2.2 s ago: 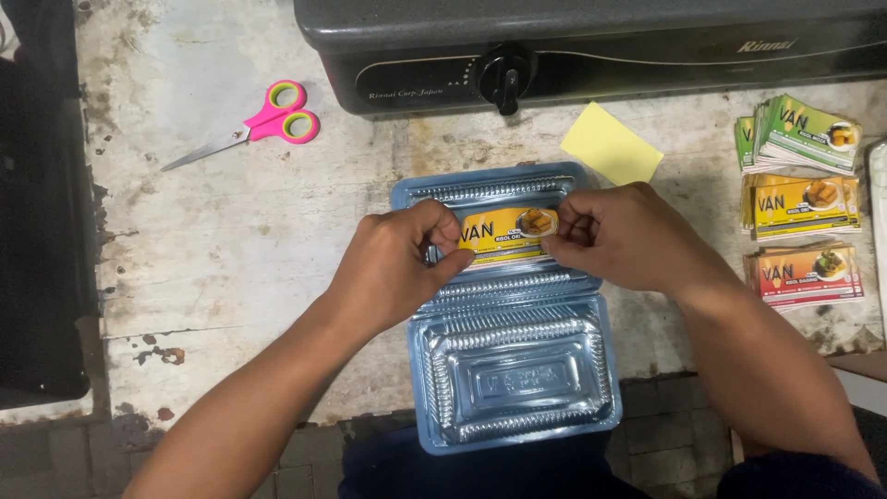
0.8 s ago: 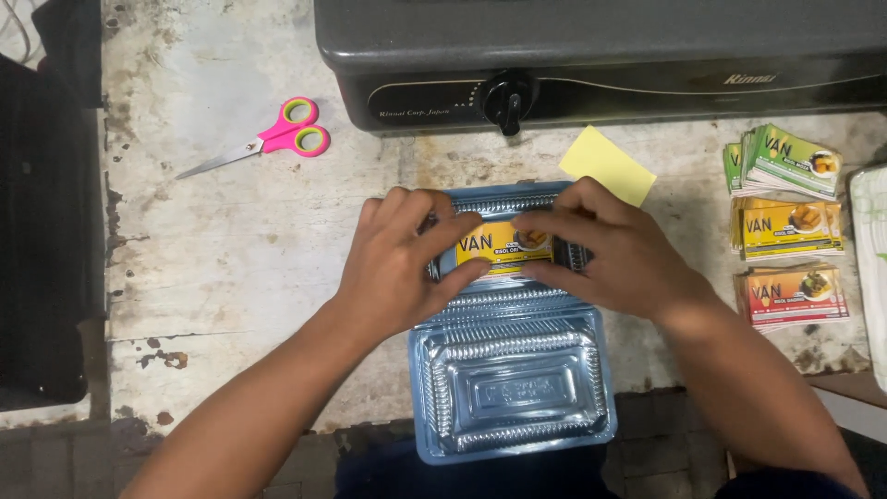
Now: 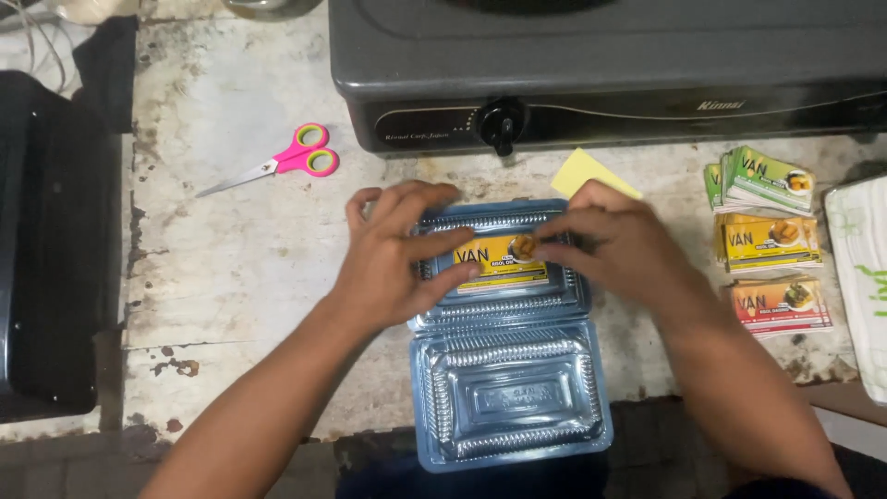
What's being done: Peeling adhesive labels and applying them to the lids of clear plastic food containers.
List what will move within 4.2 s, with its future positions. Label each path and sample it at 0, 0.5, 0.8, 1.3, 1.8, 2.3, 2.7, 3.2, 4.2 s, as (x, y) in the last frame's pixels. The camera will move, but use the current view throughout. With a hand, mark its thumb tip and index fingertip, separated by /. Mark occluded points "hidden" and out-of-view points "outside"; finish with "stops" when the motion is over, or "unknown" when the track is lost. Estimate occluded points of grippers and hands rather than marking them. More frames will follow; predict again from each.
left hand: (479, 272)/(474, 240) (477, 267)/(469, 253) (460, 257)/(444, 251) (467, 322)/(430, 207) (463, 314)/(426, 209) (465, 317)/(428, 209) (463, 321)/(433, 193) (444, 257)/(425, 239) (416, 280)/(409, 270)
right hand: (539, 257)/(536, 235) (544, 251)/(544, 240) (551, 248)/(552, 227) (553, 288)/(557, 206) (550, 290)/(561, 198) (549, 290)/(561, 199) (558, 288)/(572, 199) (592, 245)/(585, 216) (588, 273)/(570, 271)

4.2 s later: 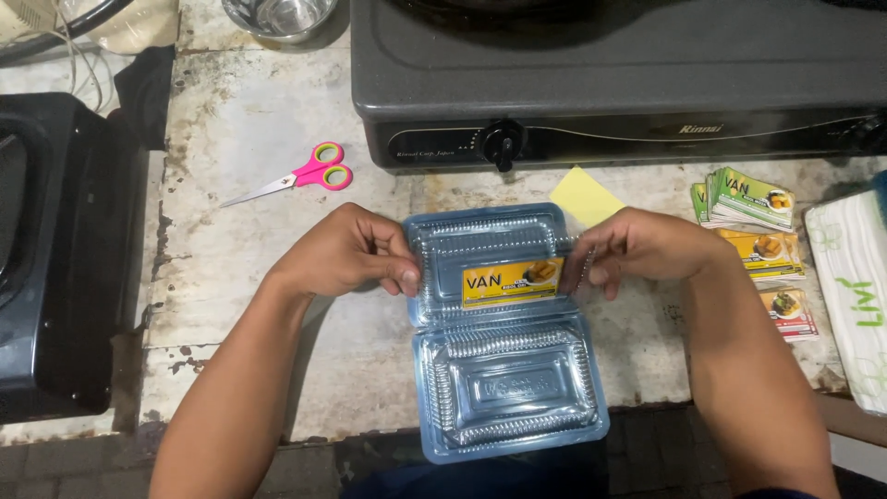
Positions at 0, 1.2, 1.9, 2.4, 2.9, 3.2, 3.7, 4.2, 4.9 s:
yellow VAN label: (511, 281) (438, 243) (321, 273) (308, 269) (308, 269) (308, 269) (308, 269) (244, 260) (245, 246)
clear plastic clamshell container: (504, 333) (449, 317) (321, 356) (311, 352) (311, 352) (311, 352) (315, 339) (247, 327) (239, 316)
yellow VAN label: (761, 252) (761, 252) (761, 252) (761, 252) (761, 252) (761, 252) (757, 260) (742, 265) (629, 264)
left hand: (423, 284)/(416, 276) (341, 252)/(350, 248) (252, 264)/(238, 258) (241, 251)/(215, 250) (242, 256)/(201, 235) (459, 498)/(437, 450) (413, 442)/(361, 393) (320, 433)/(272, 383) (473, 323)/(464, 308)
right hand: (583, 282)/(566, 281) (596, 221)/(595, 219) (559, 255)/(565, 247) (582, 301)/(584, 265) (597, 261)/(628, 251) (738, 187)/(758, 200) (737, 294)/(765, 258) (757, 294)/(749, 284) (664, 278)/(668, 281)

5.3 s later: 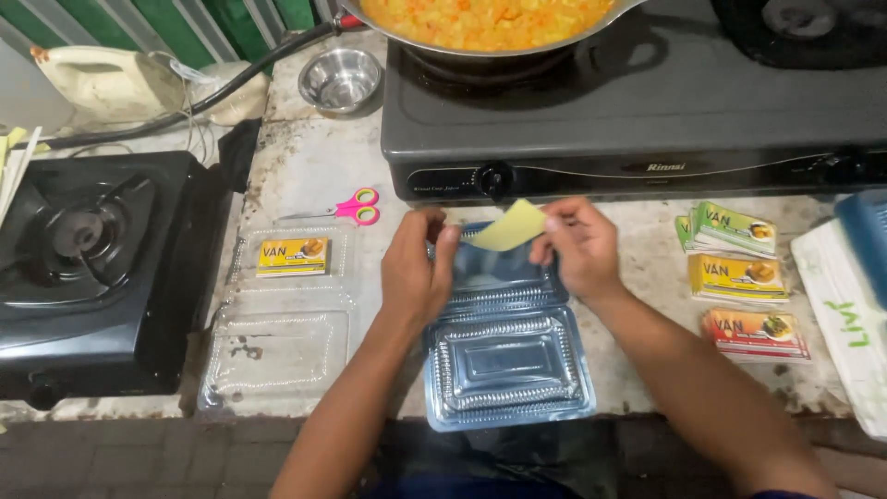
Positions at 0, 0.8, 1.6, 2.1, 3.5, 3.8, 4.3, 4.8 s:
yellow VAN label: (509, 226) (546, 212) (526, 243) (539, 195) (512, 200) (512, 196) (509, 198) (504, 183)
left hand: (453, 226)/(443, 217) (490, 194)/(506, 185) (511, 229)/(527, 230) (510, 229)/(509, 211) (528, 227)/(533, 216) (533, 232)/(534, 221) (536, 242)/(537, 226) (532, 229)/(536, 222)
right hand: (550, 217)/(545, 214) (580, 205)/(578, 205) (536, 235)/(538, 183) (556, 208)/(566, 200) (551, 226)/(542, 224) (547, 229)/(539, 219) (559, 214)/(558, 205) (545, 229)/(541, 225)

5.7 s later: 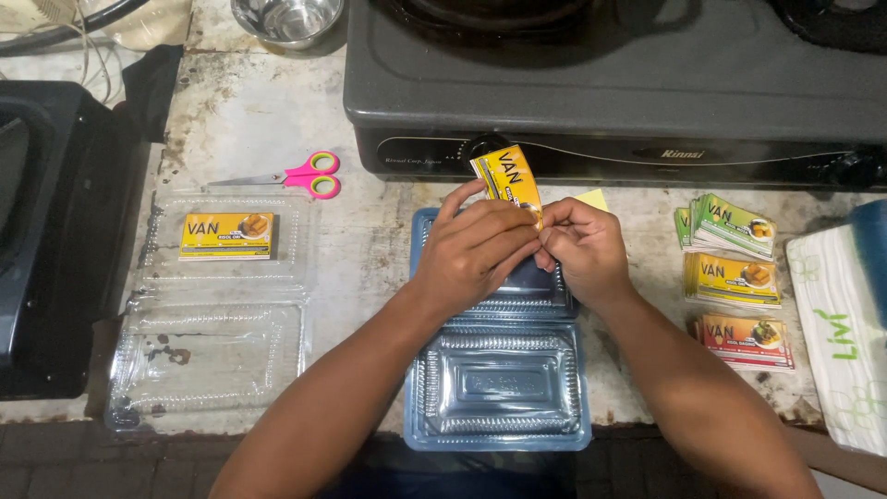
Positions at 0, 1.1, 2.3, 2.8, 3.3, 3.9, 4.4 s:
left hand: (540, 239)/(541, 232) (537, 233)/(537, 229) (536, 234)/(539, 229) (537, 242)/(541, 234) (535, 234)/(539, 227) (528, 233)/(528, 233) (522, 232)/(521, 241)

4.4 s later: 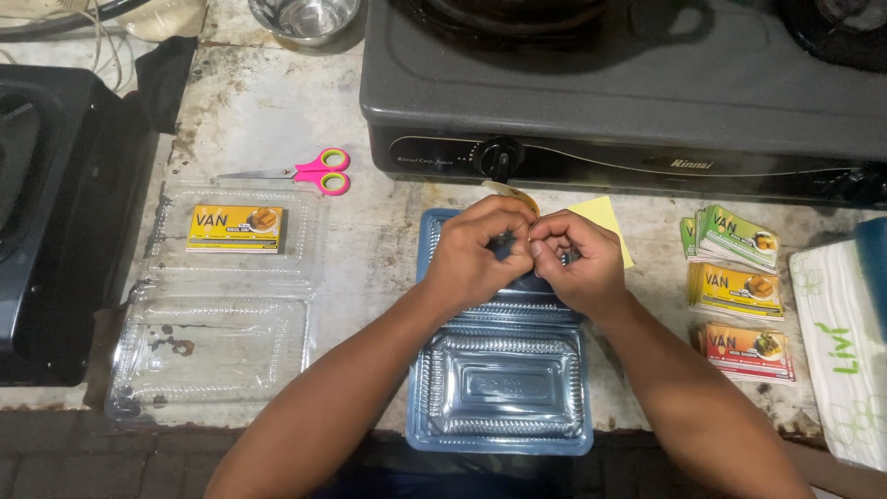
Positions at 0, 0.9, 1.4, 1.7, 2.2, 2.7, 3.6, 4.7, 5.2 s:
yellow VAN label: (514, 194) (516, 195) (518, 195) (516, 196) (517, 196) (518, 196) (511, 222) (530, 207) (520, 230)
pale yellow backing paper: hidden hidden hidden hidden hidden hidden (558, 221) (610, 215) (610, 215)
left hand: (531, 235)/(529, 244) (534, 239)/(528, 250) (530, 241)/(529, 244) (527, 238)/(527, 244) (530, 242)/(527, 248) (527, 245)/(525, 248) (483, 209)/(483, 215) (533, 259)/(538, 262) (518, 228)/(514, 189)
right hand: (536, 240)/(535, 237) (530, 242)/(535, 238) (537, 237)/(537, 239) (534, 237)/(535, 238) (531, 241)/(534, 238) (532, 244)/(536, 240) (588, 222)/(595, 224) (532, 275)/(543, 250) (546, 255)/(540, 253)

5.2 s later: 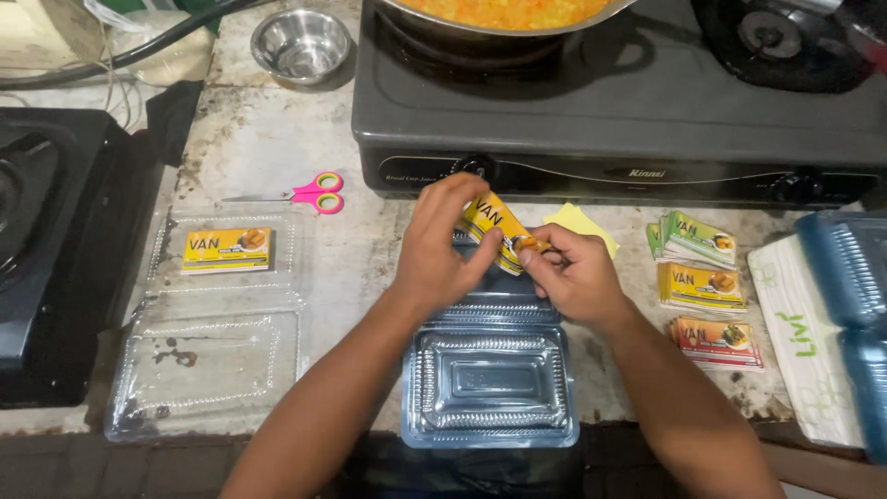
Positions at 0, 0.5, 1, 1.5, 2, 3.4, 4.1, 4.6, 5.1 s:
yellow VAN label: (498, 230) (501, 246) (498, 258) (494, 264) (492, 263) stops
left hand: (494, 225)/(489, 190) (464, 246)/(467, 220) (463, 270)/(464, 233) (460, 271)/(463, 234) (457, 271)/(464, 234) (455, 273)/(464, 230) (477, 276)/(475, 250) (482, 278)/(481, 249) (473, 274)/(464, 247)
right hand: (524, 254)/(518, 252) (528, 263)/(526, 237) (524, 276)/(536, 252) (519, 282)/(534, 259) (523, 283)/(535, 260) (521, 287)/(534, 260) (511, 282)/(507, 253) (522, 287)/(518, 255) (525, 275)/(519, 252)

